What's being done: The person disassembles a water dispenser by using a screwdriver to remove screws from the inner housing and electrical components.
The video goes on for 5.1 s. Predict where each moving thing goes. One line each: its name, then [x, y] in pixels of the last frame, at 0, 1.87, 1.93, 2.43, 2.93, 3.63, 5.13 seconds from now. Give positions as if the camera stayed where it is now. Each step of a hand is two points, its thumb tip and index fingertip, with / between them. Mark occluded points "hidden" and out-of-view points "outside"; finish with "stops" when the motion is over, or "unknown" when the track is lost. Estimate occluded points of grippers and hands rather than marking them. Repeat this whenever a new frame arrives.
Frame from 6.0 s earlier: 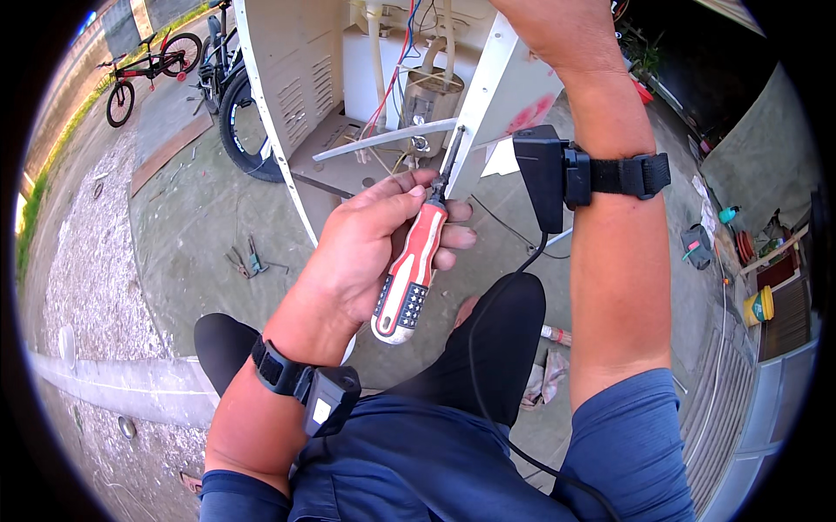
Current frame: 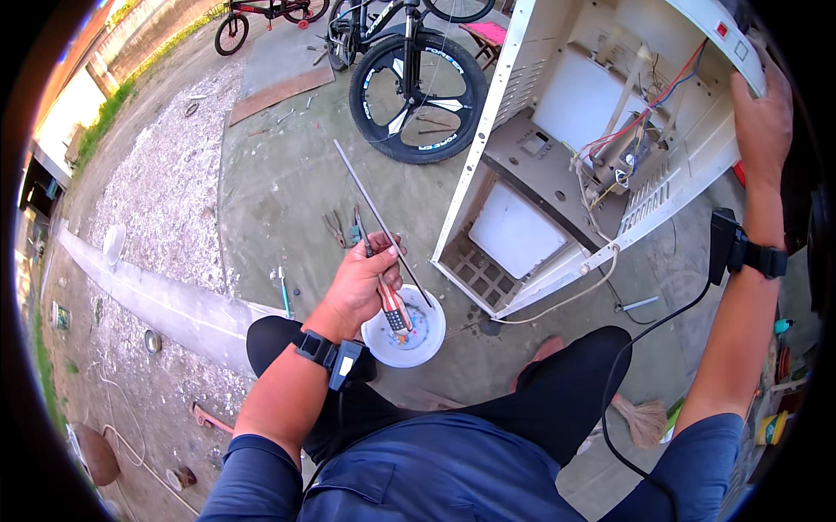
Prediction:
flag-patterned screwdriver: [385, 290] [442, 342] [428, 343] [412, 350] [424, 350] [430, 323] [428, 324]
thin gray metal strip: [381, 222] [603, 321] stops
left hand: [394, 249]/[394, 239] [478, 323]/[474, 309] [464, 313]/[460, 300] [435, 325]/[433, 316] [438, 352]/[436, 342] [439, 341]/[435, 318] [438, 343]/[430, 319]

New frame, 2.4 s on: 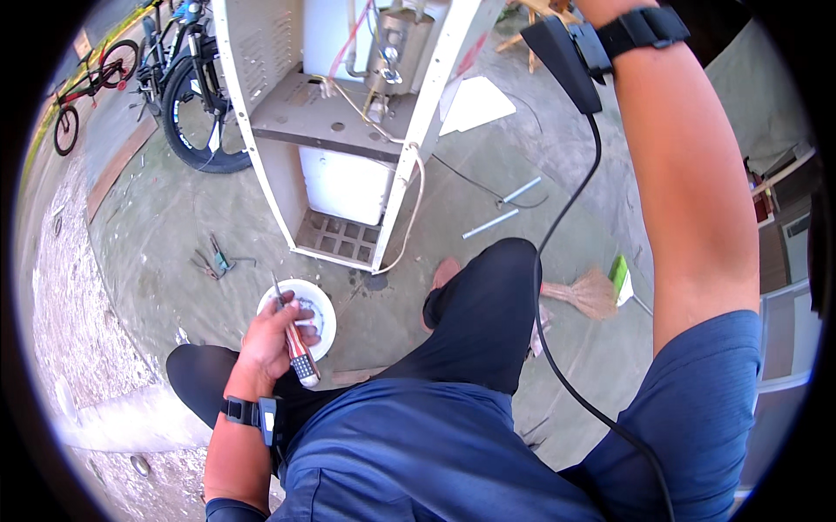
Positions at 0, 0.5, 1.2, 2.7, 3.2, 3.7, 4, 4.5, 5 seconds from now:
flag-patterned screwdriver: [294, 342] [305, 336] [296, 308] [297, 310] [298, 310] [298, 309] [298, 311] [295, 305] [213, 166]
left hand: [298, 307]/[297, 300] [316, 332]/[314, 323] [310, 321]/[301, 301] [312, 323]/[299, 304] [312, 322]/[298, 304] [312, 322]/[299, 304] [312, 322]/[299, 305] [308, 319]/[294, 302] [220, 229]/[191, 180]

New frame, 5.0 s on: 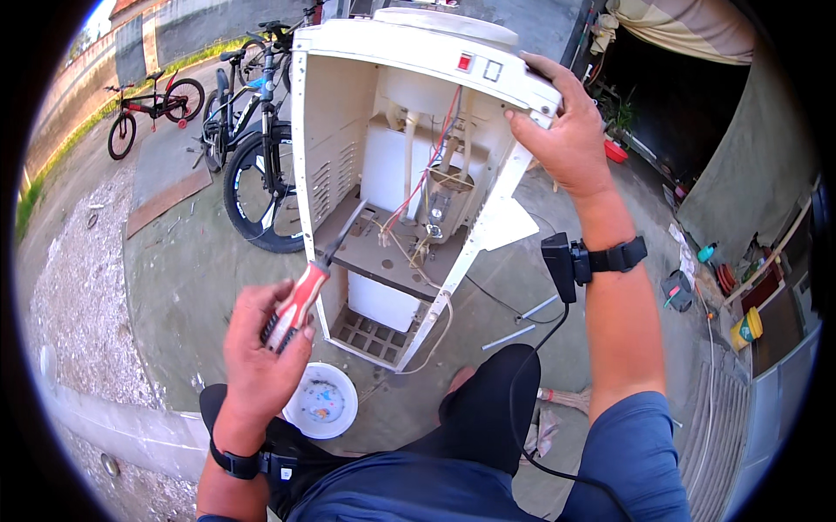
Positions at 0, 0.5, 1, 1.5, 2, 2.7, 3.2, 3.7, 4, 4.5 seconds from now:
flag-patterned screwdriver: [306, 287] [458, 188] [432, 264] [445, 202] [456, 203] [312, 350] [325, 393] [320, 404] [318, 407] [311, 409]
left hand: [305, 333]/[287, 292] [409, 255]/[440, 202] [465, 122]/[481, 94] [510, 106]/[518, 89] [518, 116]/[497, 107] [317, 281]/[304, 279] [313, 359]/[309, 355] [307, 374]/[303, 370] [306, 378]/[300, 375] [298, 381]/[292, 381]
right hand: [514, 112]/[527, 62] [512, 106]/[527, 67] [502, 121]/[527, 68] [504, 125]/[542, 61] [492, 121]/[527, 63] [536, 111]/[539, 72] [575, 107]/[587, 73] [594, 112]/[612, 83] [593, 114]/[610, 83] [578, 111]/[595, 75]

